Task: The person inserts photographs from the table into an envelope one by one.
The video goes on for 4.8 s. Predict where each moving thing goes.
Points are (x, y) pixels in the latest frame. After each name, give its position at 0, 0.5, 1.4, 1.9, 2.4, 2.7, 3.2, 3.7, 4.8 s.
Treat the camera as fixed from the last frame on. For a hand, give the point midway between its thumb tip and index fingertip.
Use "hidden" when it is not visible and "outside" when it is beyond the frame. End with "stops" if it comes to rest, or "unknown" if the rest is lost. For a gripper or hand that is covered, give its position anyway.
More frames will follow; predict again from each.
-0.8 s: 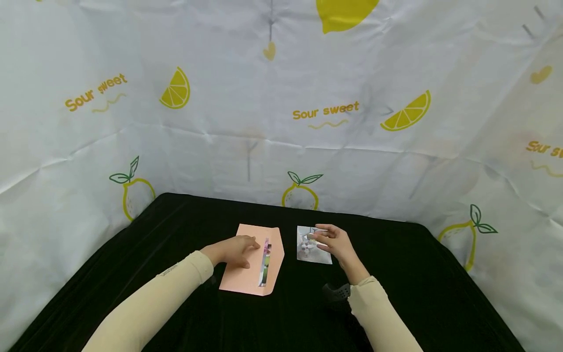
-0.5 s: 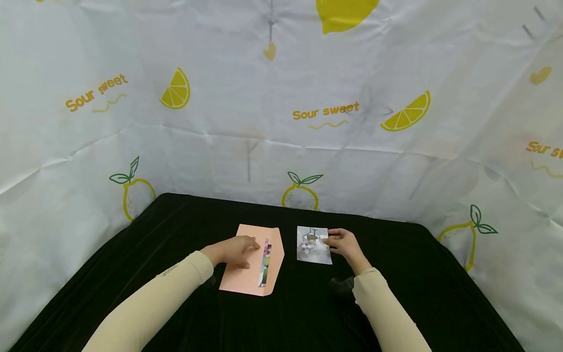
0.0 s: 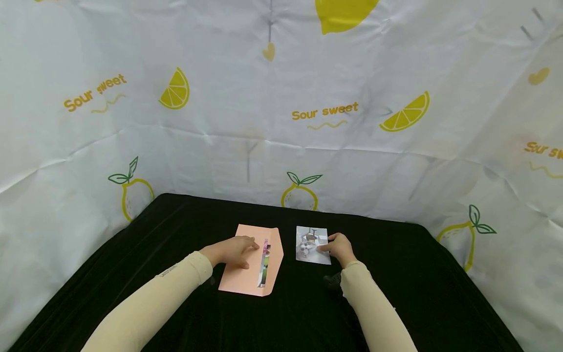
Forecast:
grey and white photograph: (312, 245) (312, 244) (313, 227) (299, 240) (292, 253) (289, 253) (285, 254) (283, 262) (275, 264)
right hand: (331, 246) (332, 246) (334, 227) (318, 242) (309, 254) (307, 255) (303, 256) (300, 262) (287, 262)

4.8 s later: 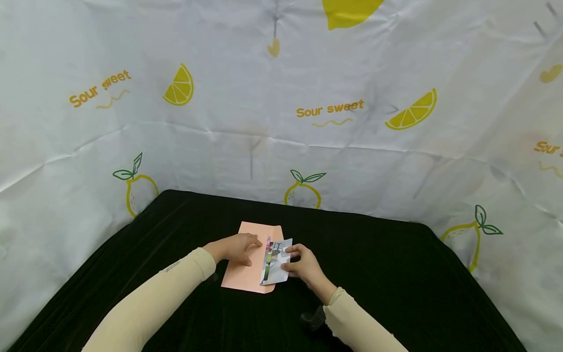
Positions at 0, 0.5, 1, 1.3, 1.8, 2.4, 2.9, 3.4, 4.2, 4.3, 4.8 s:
right hand: (290, 260) (295, 256) (293, 256) (291, 255) (290, 255) (288, 260) (283, 262) (280, 261) (279, 264) stops

